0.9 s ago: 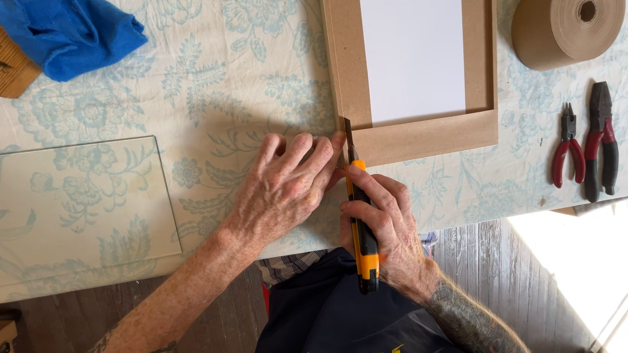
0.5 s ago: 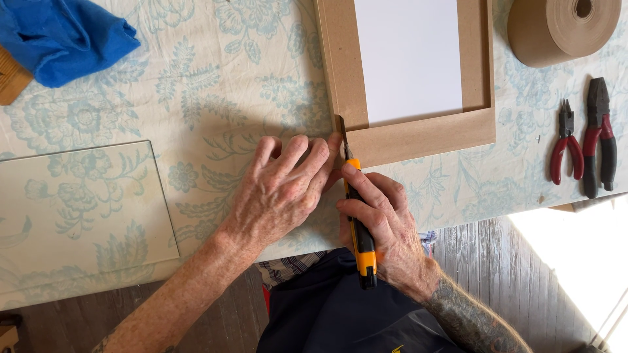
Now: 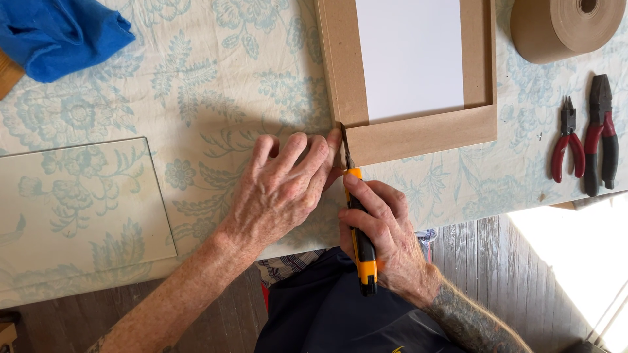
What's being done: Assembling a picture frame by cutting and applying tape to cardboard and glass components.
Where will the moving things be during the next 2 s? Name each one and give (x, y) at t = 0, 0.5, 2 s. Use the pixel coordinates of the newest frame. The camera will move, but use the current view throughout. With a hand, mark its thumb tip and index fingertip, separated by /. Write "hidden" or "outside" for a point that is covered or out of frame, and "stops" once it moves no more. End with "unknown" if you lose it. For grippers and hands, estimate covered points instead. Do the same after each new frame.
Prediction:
yellow and black utility knife: (360, 228) (370, 263) (500, 217)
left hand: (325, 158)/(335, 127) (319, 154)/(333, 129) (470, 96)/(483, 82)
right hand: (341, 217)/(343, 214) (350, 254)/(352, 248) (487, 220)/(480, 196)

